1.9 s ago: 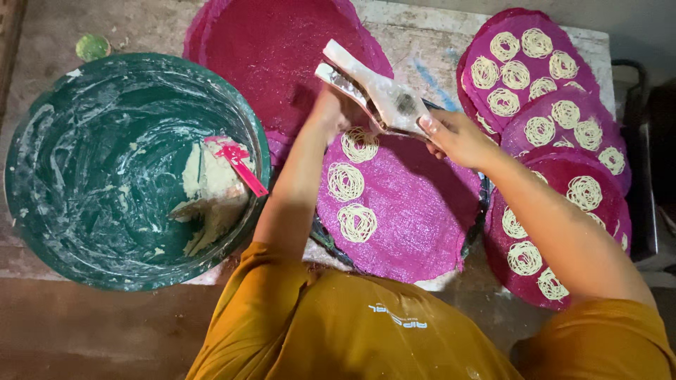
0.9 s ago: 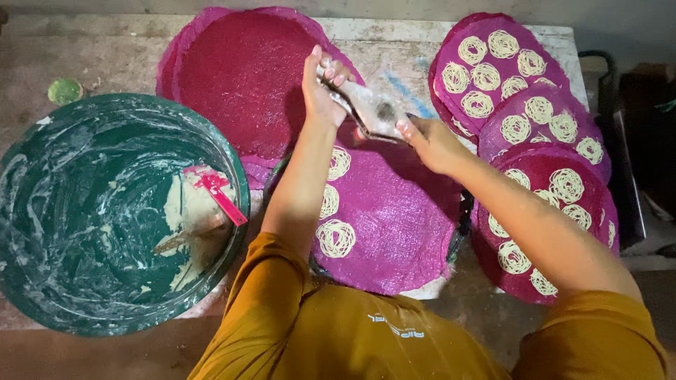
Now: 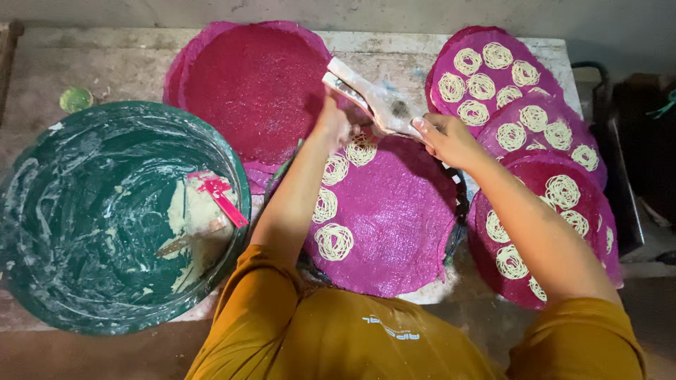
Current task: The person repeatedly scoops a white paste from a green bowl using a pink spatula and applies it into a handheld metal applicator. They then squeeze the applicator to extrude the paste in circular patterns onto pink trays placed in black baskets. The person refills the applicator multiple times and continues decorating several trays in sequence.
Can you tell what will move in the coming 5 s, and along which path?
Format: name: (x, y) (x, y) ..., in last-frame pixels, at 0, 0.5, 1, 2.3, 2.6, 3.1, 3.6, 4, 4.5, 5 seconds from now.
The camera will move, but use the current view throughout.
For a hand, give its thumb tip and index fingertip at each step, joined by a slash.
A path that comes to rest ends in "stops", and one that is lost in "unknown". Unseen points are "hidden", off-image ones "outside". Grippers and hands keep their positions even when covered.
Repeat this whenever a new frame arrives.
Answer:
wooden dough press: (391, 109) (436, 102) (495, 198) outside (82, 337) (66, 244) (56, 260) (79, 253) (41, 252) (87, 227)
wooden dough stick: (190, 237) (190, 237) (190, 237) (190, 237) (190, 237) (190, 237) (198, 239) (205, 239) (119, 263) (71, 262)
pink plastic spatula: (223, 201) (223, 201) (223, 201) (223, 201) (223, 201) (166, 184) (182, 174) (209, 183) stops
black basket with pink mesh liner: (375, 211) (377, 208) (379, 208) (398, 193) stops
left hand: (325, 75)/(372, 91) (342, 123)/(335, 107) (296, 171)/(274, 154) outside/(241, 374) (58, 339)/(86, 316) (87, 277)/(83, 263) (84, 259)/(50, 239) (101, 251)/(63, 236) (48, 251)/(2, 229) (107, 247)/(87, 230)
right hand: (416, 123)/(420, 140) (443, 137)/(447, 135) (465, 219)/(482, 211) outside (212, 356)/(229, 323) (184, 202)/(173, 192) (215, 195)/(206, 180) (235, 239)/(234, 234) (153, 260)/(168, 246) (145, 256)/(134, 249)

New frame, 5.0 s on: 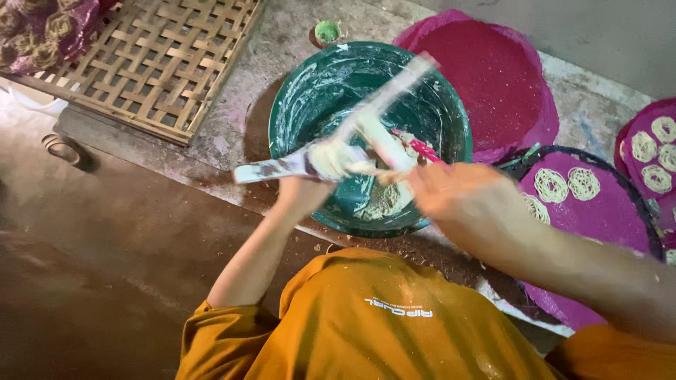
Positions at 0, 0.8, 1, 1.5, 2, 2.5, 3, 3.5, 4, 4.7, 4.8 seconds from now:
wooden dough press: (340, 150) (330, 106) (357, 137) (337, 144) (314, 117) (334, 104) (427, 150) (619, 312) (616, 293) (663, 291) (628, 290)
wooden dough stick: (382, 174) (373, 151) (389, 151) (369, 155) (357, 129) (373, 136) (397, 155) (418, 172) stops
black basket with pink mesh liner: (579, 227) (579, 227) (579, 227) (579, 227) (579, 227) (579, 227) (579, 227) (579, 227) (579, 227) (560, 235) (601, 245)
left hand: (346, 172)/(339, 152) (323, 112)/(296, 70) (346, 143)/(334, 98) (341, 172)/(344, 156) (331, 134)/(312, 98) (341, 124)/(319, 72) (402, 189)/(408, 160) (588, 308)/(601, 283) (577, 289)/(590, 260) (507, 189)/(505, 163) (570, 195)/(580, 183)
right hand: (436, 195)/(426, 185) (402, 174)/(391, 152) (414, 157)/(406, 152) (439, 171)/(423, 155) (412, 157)/(398, 133) (398, 160)/(388, 139) (516, 150)/(495, 99) (651, 356)/outside (651, 370)/(596, 303) outside/(625, 320) outside/(604, 318)

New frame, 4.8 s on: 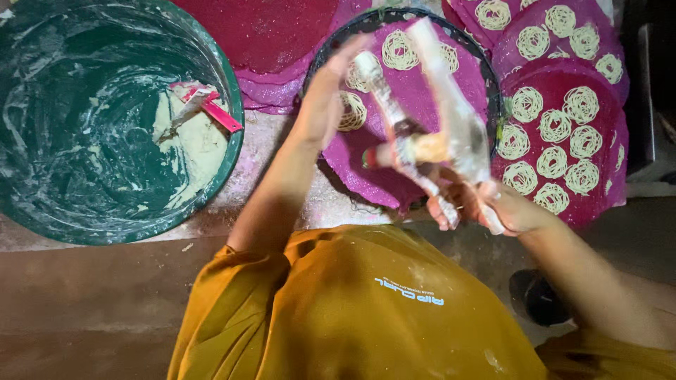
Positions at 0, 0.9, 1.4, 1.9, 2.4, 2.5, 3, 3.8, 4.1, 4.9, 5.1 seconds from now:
wooden dough press: (435, 146) (550, 123) (536, 133) (396, 166) (382, 107) (385, 110) (392, 108) (421, 89) (419, 111) (419, 80) (428, 62)
left hand: (341, 67)/(363, 46) (386, 170)/(399, 173) (349, 168)/(356, 161) (283, 82)/(357, 50) (288, 42)/(304, 34) (291, 49)/(309, 43) (300, 40)/(318, 37) (324, 125)/(329, 82) (320, 6)/(363, 10) outside/(350, 9) outside
right hand: (484, 188)/(432, 181) (602, 180)/(483, 161) (576, 195)/(487, 167) (456, 172)/(405, 194) (426, 130)/(419, 169) (430, 132)/(425, 174) (430, 126)/(433, 165) (452, 114)/(431, 138) (466, 122)/(443, 161) (458, 97)/(458, 140) (467, 83)/(467, 117)

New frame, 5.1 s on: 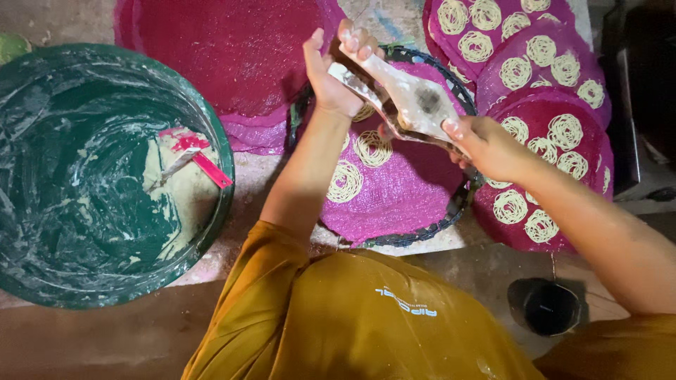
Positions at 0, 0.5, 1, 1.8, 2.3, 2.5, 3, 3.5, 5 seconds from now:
wooden dough press: (412, 106) (417, 107) (444, 160) (446, 124) (466, 117) (474, 112) (423, 181) (400, 182) (398, 182)
left hand: (318, 29)/(341, 42) (346, 89)/(364, 101) (366, 65)/(407, 78) (374, 39)/(395, 59) (404, 59)/(435, 86) (407, 84)/(414, 105) (341, 115)/(375, 117) (314, 125)/(337, 145) (351, 214)/(367, 190)
right hand: (451, 123)/(453, 153) (442, 130)/(436, 152) (489, 164)/(462, 198) (482, 142)/(476, 174) (498, 141)/(487, 163) (501, 135)/(489, 154) (465, 193)/(453, 222) (434, 194)/(433, 195) (429, 231)/(432, 200)

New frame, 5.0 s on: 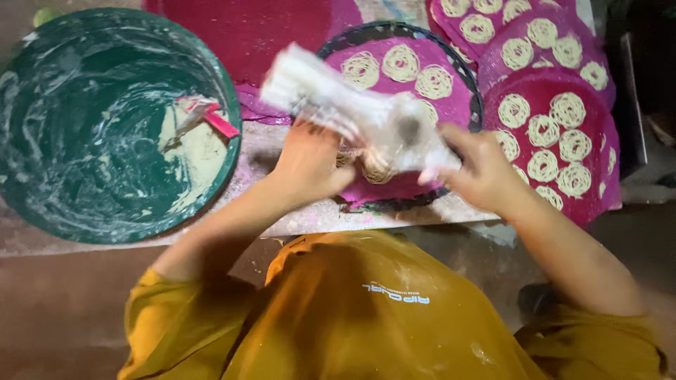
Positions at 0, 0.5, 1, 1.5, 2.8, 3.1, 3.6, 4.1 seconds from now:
wooden dough press: (393, 132) (249, 294) (88, 184) (55, 169) (81, 152) (117, 154) outside (11, 92)
wooden dough stick: (187, 125) (187, 125) (187, 125) hidden (152, 130) (106, 163) (122, 151) (129, 132)
pink plastic spatula: (215, 119) (215, 119) (215, 119) (160, 95) (22, 108) stops
left hand: (349, 167)/(364, 139) (253, 250)/(262, 245) (30, 240)/(51, 221) (89, 185)/(60, 171) (92, 154)/(50, 113) (138, 170)/(114, 141) (25, 116)/outside (41, 116)/outside
right hand: (421, 178)/(425, 151) (288, 263)/(301, 222) (186, 60)/(186, 72) (192, 115)/(188, 104) (149, 125)/(167, 129) (124, 161)/(111, 153) (159, 153)/(126, 134) (151, 134)/(124, 122)

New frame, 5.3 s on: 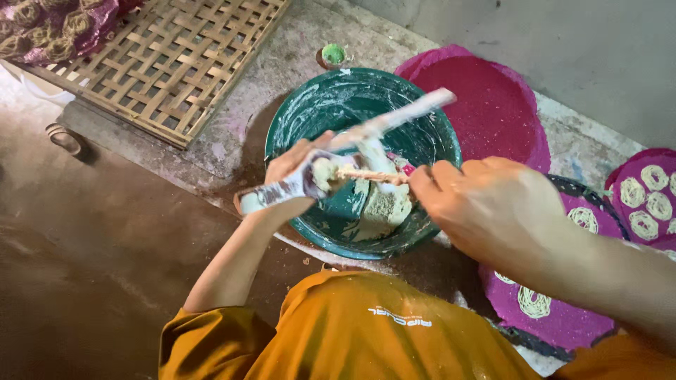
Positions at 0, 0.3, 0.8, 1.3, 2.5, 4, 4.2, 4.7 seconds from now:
wooden dough press: (333, 164) (351, 171) (318, 132) (300, 114) (597, 336) (594, 329) (575, 325) (591, 331)
wooden dough stick: (375, 176) (360, 183) (353, 178) (365, 189) (420, 235) stops
left hand: (340, 177)/(337, 138) (357, 186)/(364, 145) (325, 145)/(305, 100) (310, 131)/(289, 91) (584, 364)/(572, 344) (558, 241)/(578, 242) (544, 235)/(558, 241) (551, 234)/(568, 242)
right hand: (441, 197)/(428, 183) (378, 202)/(375, 186) (377, 200)/(362, 173) (390, 204)/(378, 188) outside/(656, 322) (630, 370)/outside (608, 369)/outside (623, 369)/outside

